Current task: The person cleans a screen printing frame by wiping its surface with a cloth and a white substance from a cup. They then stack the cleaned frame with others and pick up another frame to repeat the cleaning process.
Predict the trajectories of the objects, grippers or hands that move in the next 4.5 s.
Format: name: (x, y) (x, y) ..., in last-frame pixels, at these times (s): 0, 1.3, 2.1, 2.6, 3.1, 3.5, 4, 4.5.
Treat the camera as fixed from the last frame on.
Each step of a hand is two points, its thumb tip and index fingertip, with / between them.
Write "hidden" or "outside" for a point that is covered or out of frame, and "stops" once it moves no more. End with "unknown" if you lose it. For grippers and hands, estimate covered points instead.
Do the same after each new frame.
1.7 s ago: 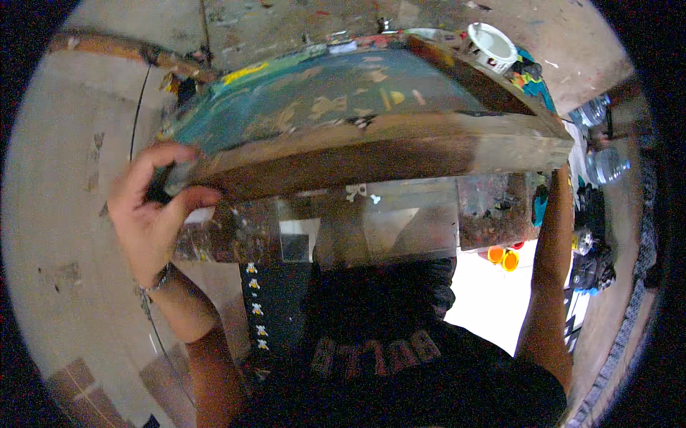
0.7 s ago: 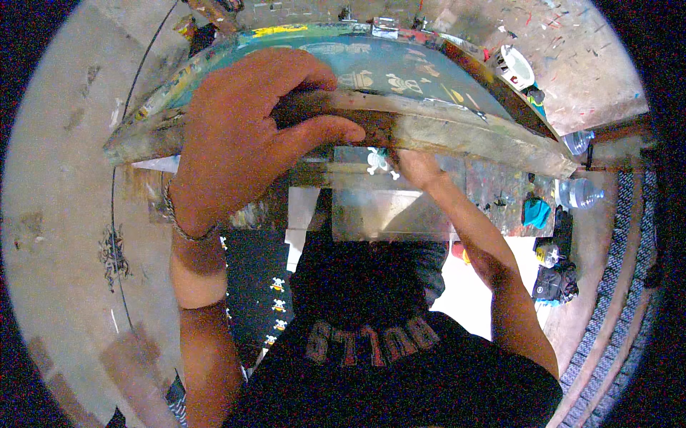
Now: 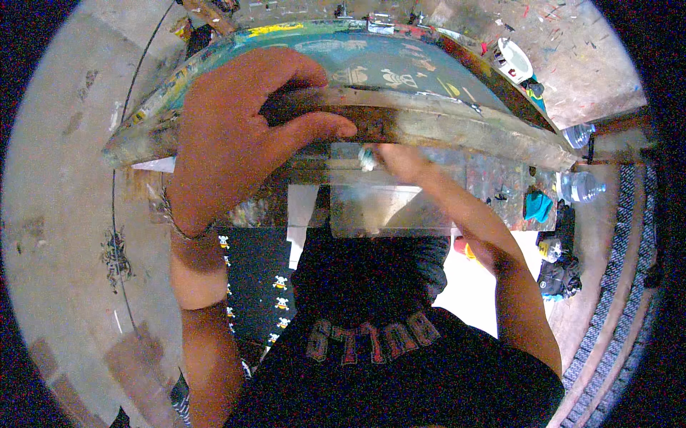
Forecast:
wooden screen frame with blue mesh: (348, 73) (367, 79) (363, 77) (372, 82) (429, 77) (426, 90) (413, 78) (402, 79)
turquoise cloth: (537, 205) (537, 205) (537, 205) (537, 205) (537, 205) (535, 207) (447, 158) (378, 188)
small dark green rag: (371, 157) (397, 167) (382, 161) (372, 157) (522, 141) hidden hidden hidden
left hand: (335, 130)/(315, 81) (335, 139)/(309, 92) (332, 138)/(312, 89) (331, 137)/(301, 93) (270, 116)/(258, 79) (258, 111)/(258, 77) (317, 126)/(290, 85) (327, 137)/(302, 97)
right hand: (372, 159)/(373, 153) (404, 179)/(393, 166) (396, 150)/(392, 136) (378, 171)/(373, 166) (521, 142)/(521, 139) (532, 188)/(545, 176) (447, 149)/(451, 135) (381, 202)/(369, 183)

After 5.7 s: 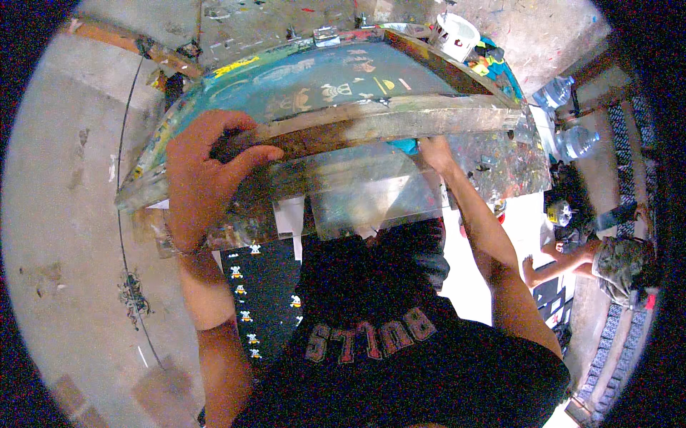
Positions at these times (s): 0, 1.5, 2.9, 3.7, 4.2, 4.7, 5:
wooden screen frame with blue mesh: (327, 86) (334, 84) (327, 127) (291, 140) (284, 147) (282, 134) (286, 133)
turquoise cloth: (404, 146) (344, 164) (513, 32) hidden hidden hidden hidden
metal clamp: (327, 36) (327, 36) (327, 36) (343, 45) (358, 36) (360, 45) (363, 48)
left hand: (274, 151)/(247, 127) (269, 149)/(241, 125) (311, 237)/(303, 221) (293, 203)/(278, 202) (302, 193)/(292, 191) (295, 205)/(284, 202) (296, 207)/(285, 204)
right hand: (414, 128)/(415, 114) (337, 204)/(330, 190) (514, 25)/(521, 22) (316, 41)/(325, 35) (354, 28)/(360, 23) (344, 37)/(352, 27) (353, 32)/(356, 31)

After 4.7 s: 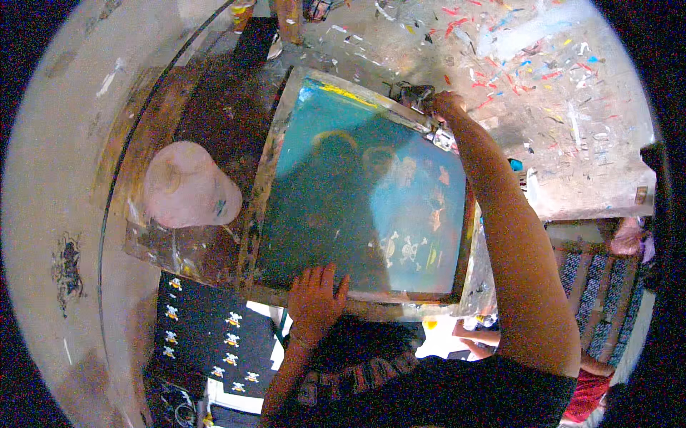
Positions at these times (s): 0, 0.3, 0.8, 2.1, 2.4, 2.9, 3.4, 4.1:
wooden screen frame with blue mesh: (362, 195) (365, 196) (370, 201) (376, 211) (379, 218) (382, 213) (391, 222) (441, 256)
metal clamp: (441, 131) (442, 134) (438, 132) (490, 210) (504, 238) (497, 219) (505, 246) hidden
left hand: (347, 278)/(331, 267) (345, 279)/(330, 268) (341, 277)/(327, 269) (317, 279)/(304, 275) (315, 272)/(303, 268) (312, 265)/(301, 261) (266, 197)/(237, 180) (267, 189)/(249, 177)
right hand: (431, 111)/(441, 106) (441, 113)/(442, 112) (431, 107)/(436, 108) (500, 200)/(490, 196) (508, 240)/(505, 239) (498, 218)/(495, 215) (451, 258)/(450, 261) (491, 300)/(490, 299)

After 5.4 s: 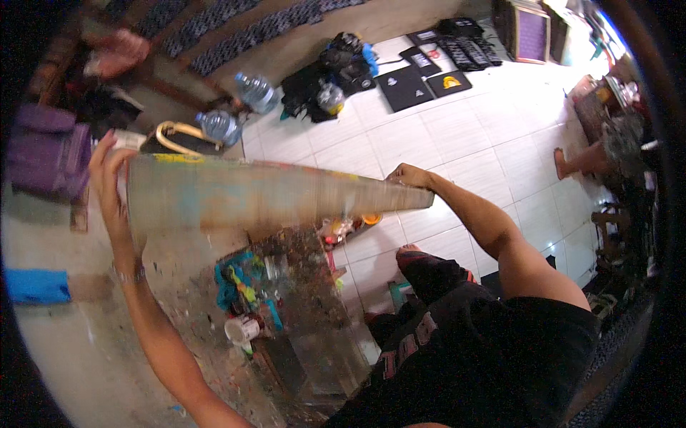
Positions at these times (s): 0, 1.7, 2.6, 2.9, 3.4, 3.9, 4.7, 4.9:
wooden screen frame with blue mesh: (279, 195) (381, 91) (516, 35) (529, 41) (534, 48) (528, 48) (530, 42) (530, 42)
left hand: (139, 177)/(125, 153) (387, 62)/(373, 60) (523, 21)/(513, 15) (534, 27)/(527, 21) (537, 35)/(531, 29) (527, 31)/(521, 26) (550, 36)/(545, 36) (554, 33)/(549, 33)
right hand: (388, 187)/(383, 190) (499, 213)/(496, 216) (575, 80)/(569, 91) (573, 98)/(570, 101) (588, 104)/(585, 106) (588, 76)/(587, 79) (585, 76)/(583, 79) (587, 83)/(584, 84)

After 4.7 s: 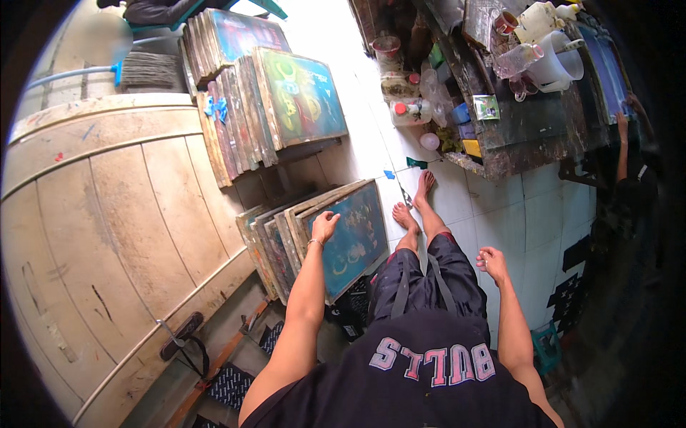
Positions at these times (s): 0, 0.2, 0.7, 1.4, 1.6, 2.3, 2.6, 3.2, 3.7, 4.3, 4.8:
wooden screen frame with green and blue mesh: (303, 98) (303, 98) (303, 98) (293, 102) (292, 101) (291, 103) (292, 102) (314, 94) (360, 103) (555, 343) (533, 360)
left hand: (338, 215)/(331, 214) (328, 203)/(323, 204) (297, 188)/(289, 191) (281, 132)/(268, 124) (280, 131)/(267, 123) (278, 129)/(265, 123) (283, 125)/(267, 119) (318, 102)/(303, 110) (415, 166)/(396, 156) (474, 359)/(480, 348) (520, 314)/(512, 308)
right hand: (482, 251)/(480, 250) (486, 241)/(483, 242) (487, 205)/(483, 206) (459, 230)/(456, 231) (458, 229)/(456, 231) (453, 228)/(451, 229) (450, 221)/(448, 223) (434, 177)/(434, 175) (375, 142)/(392, 123) (551, 412)/(574, 401) outside

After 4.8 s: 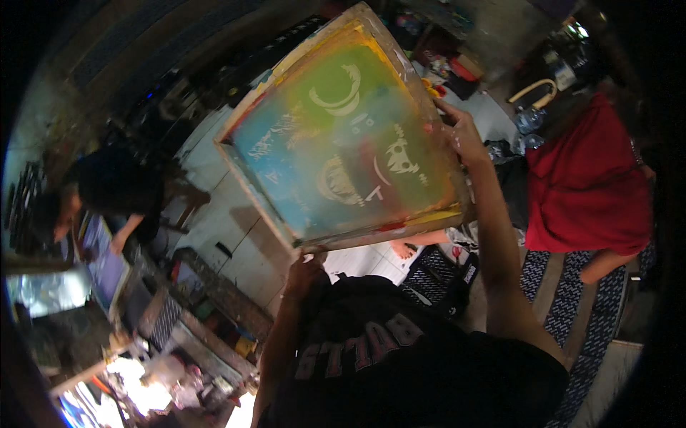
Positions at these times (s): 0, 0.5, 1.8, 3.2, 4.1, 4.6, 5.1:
wooden screen frame with green and blue mesh: (343, 144) (359, 101) (380, 56) (388, 6) (385, 8) stops
left hand: (308, 254)/(313, 254) (267, 150)/(272, 150) (315, 61)/(314, 63) (343, 4)/(339, 6) (344, 4)/(343, 7) (344, 4)/(332, 8) (345, 9)/(338, 15)
right hand: (426, 127)/(426, 102) (455, 124)/(456, 119) (441, 91)/(442, 90) (427, 28)/(431, 32) (416, 28)/(424, 28) stops

